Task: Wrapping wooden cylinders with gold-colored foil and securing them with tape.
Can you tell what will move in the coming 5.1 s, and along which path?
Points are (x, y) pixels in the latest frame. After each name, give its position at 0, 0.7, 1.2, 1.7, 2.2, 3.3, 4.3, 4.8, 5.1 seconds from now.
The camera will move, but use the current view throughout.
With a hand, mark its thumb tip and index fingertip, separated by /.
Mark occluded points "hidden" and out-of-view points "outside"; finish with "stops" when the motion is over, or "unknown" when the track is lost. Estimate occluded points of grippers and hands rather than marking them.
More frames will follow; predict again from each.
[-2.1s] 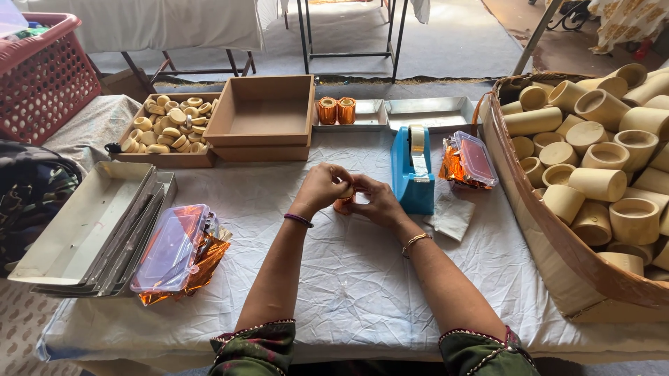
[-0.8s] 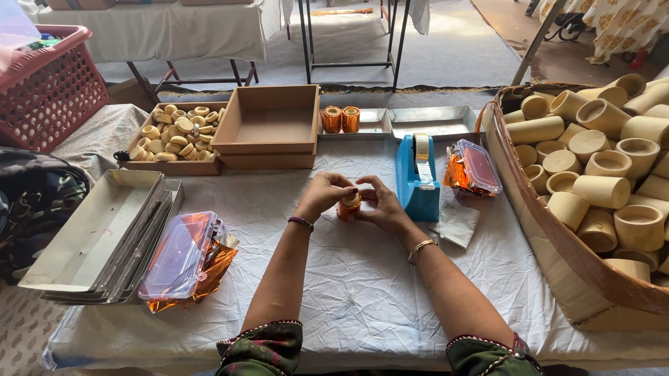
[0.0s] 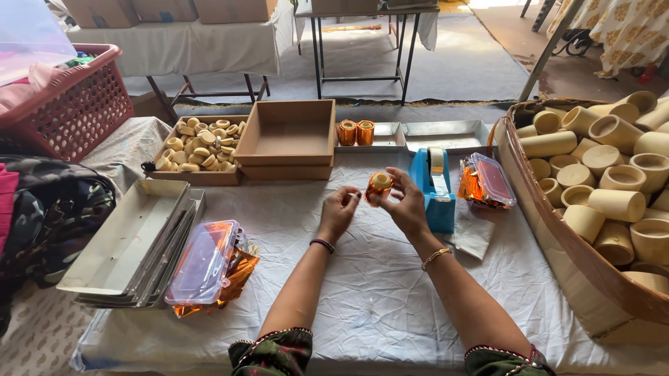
foil-wrapped wooden cylinder: (379, 188) (387, 118) (388, 124) (391, 129) stops
bare wooden cylinder: (602, 161) (602, 161) (602, 161) (602, 161) hidden (384, 203) hidden hidden (377, 212)
small grey-white sandpaper sheet: (471, 236) (471, 236) (471, 236) (471, 236) (471, 236) (471, 236) (378, 211) (379, 214) (384, 210)
left hand: (357, 193)/(357, 193) (361, 193)/(365, 189) (365, 196)/(368, 192) (365, 204)/(367, 203) (366, 206)/(366, 205) (371, 200)/(372, 183) (366, 188)/(367, 193) (373, 196)/(373, 207) (369, 193)/(371, 201)
right hand: (369, 199)/(384, 170) (385, 125)/(401, 110) (387, 133)/(400, 119) (432, 110)/(444, 100) (585, 150)/(594, 127) (384, 215)/(397, 198) (383, 201)/(381, 202) (382, 198)/(375, 201) (384, 197)/(373, 209)

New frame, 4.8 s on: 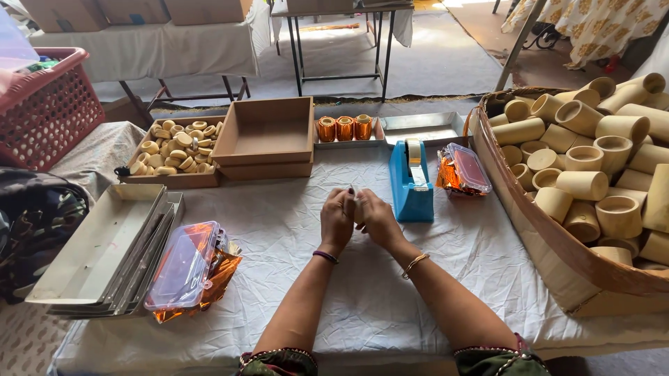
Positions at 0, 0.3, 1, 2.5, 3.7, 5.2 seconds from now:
small grey-white sandpaper sheet: (358, 208) (363, 204) (371, 199) (377, 190) (370, 190) (368, 194)
left hand: (352, 191)/(353, 202) (348, 188)/(351, 195) (355, 188)/(362, 195) (353, 185)/(364, 191) (367, 198)/(367, 196) (350, 190)/(355, 194)
right hand: (361, 193)/(356, 195) (363, 191)/(353, 203) (374, 186)/(360, 199) (386, 182)/(367, 194) (371, 186)/(366, 184) (366, 192)/(363, 198)

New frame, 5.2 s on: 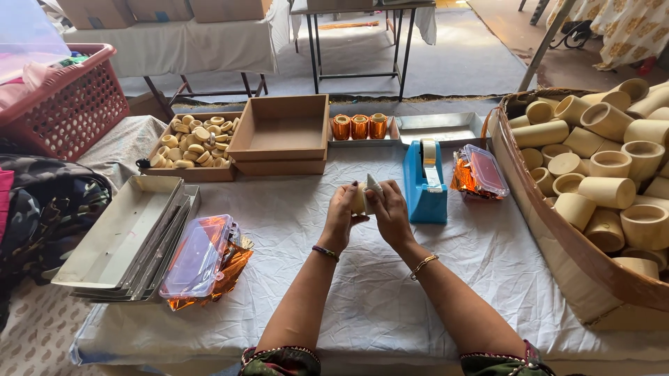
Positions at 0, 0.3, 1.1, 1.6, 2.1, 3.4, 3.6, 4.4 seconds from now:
small grey-white sandpaper sheet: (372, 189) (367, 194) (364, 192) (356, 201) (366, 189) (373, 191) (376, 188) (384, 190)
left hand: (355, 185)/(360, 189) (357, 182)/(355, 185) (343, 174)/(360, 190) (337, 176)/(350, 190) (348, 181)/(355, 182) unknown
right hand: (371, 187)/(368, 193) (368, 188)/(368, 194) (357, 192)/(366, 191) (352, 205)/(360, 198) (358, 194)/(361, 193) (364, 195)/(370, 199) (365, 194)/(369, 197) (378, 195)/(377, 199)

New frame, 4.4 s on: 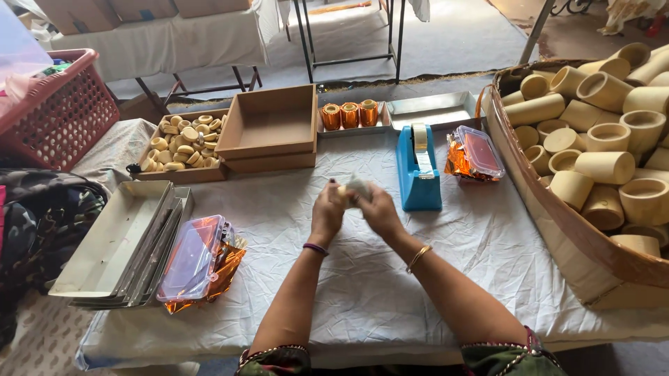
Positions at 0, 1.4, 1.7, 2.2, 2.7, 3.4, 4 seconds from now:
bare wooden cylinder: (345, 193) (340, 201) (351, 195) (356, 194) (346, 197) (365, 201) hidden
small grey-white sandpaper sheet: (358, 189) (349, 196) (365, 187) (372, 182) (365, 187) (376, 179) (344, 195)
left hand: (335, 180)/(344, 192) (326, 182)/(343, 188) (346, 190)/(345, 180) (359, 196)/(354, 181) (345, 189)/(346, 184) (360, 192)/(366, 180) (341, 182)/(345, 192)
right hand: (351, 194)/(352, 198) (342, 205)/(345, 195) (356, 189)/(353, 194) (364, 185)/(359, 195) (355, 195)/(354, 194) (368, 179)/(366, 180) (342, 195)/(341, 171)

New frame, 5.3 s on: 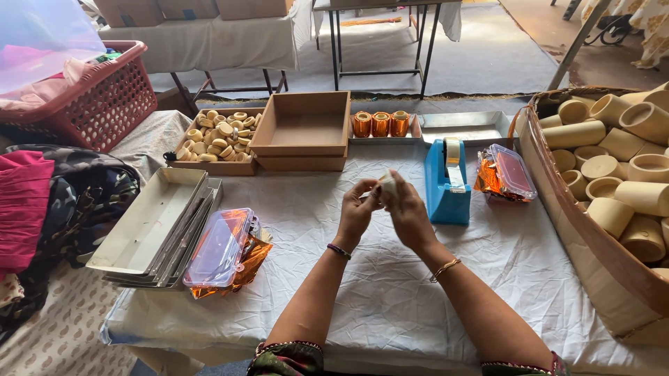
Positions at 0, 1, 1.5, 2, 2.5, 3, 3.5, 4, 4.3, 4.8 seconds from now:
bare wooden cylinder: (383, 192) (404, 192) (391, 182) (369, 189) (368, 190) (371, 190) (390, 191) (367, 186) (374, 200) (368, 197)
small grey-white sandpaper sheet: (389, 188) (414, 205) (398, 183) (377, 186) (375, 187) (377, 188) (395, 174) (375, 192) (385, 191) (383, 196)
left hand: (379, 188)/(384, 185) (407, 207)/(401, 200) (394, 192)/(392, 187) (369, 184)/(372, 180) (366, 184)/(370, 182) (371, 184)/(373, 183) (382, 191)/(383, 189) (363, 178)/(368, 177) (367, 182)/(379, 191) (373, 183)/(373, 182)
right hand: (387, 190)/(391, 166) (423, 174)/(406, 182) (399, 187)/(399, 168) (379, 197)/(378, 169) (376, 193)/(382, 166) (383, 192)/(384, 166) (411, 177)/(386, 184) (383, 199)/(380, 182) (391, 188)/(385, 187) (389, 184)/(383, 200)

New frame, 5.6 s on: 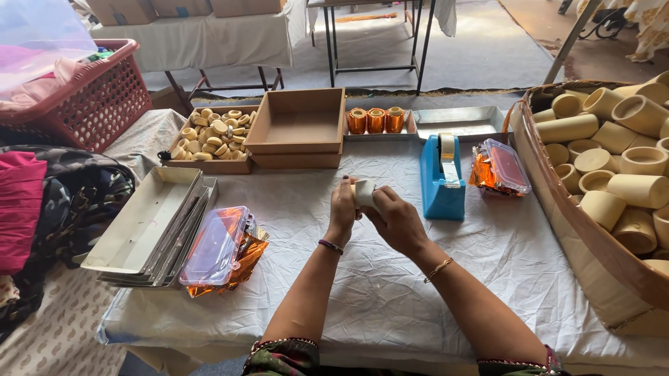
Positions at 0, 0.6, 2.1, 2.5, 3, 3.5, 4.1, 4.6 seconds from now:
bare wooden cylinder: (356, 192) (363, 194) (382, 192) (376, 190) (377, 194) (370, 191) (378, 191) (354, 197)
small grey-white sandpaper sheet: (366, 193) (372, 195) (394, 183) (388, 182) (391, 187) (384, 189) (389, 182) (364, 193)
left hand: (345, 176)/(363, 184) (349, 176)/(366, 186) (381, 187)/(380, 181) (374, 180)/(372, 179) (374, 182)/(370, 182) (364, 177)/(364, 182) (373, 181)/(368, 179) (346, 178)/(358, 187)
right hand: (363, 206)/(374, 200) (365, 209)/(374, 199) (390, 184)/(383, 193) (380, 192)/(377, 189) (378, 195)/(379, 194) (373, 199)/(380, 198) (379, 193)/(378, 195) (374, 205)/(367, 198)

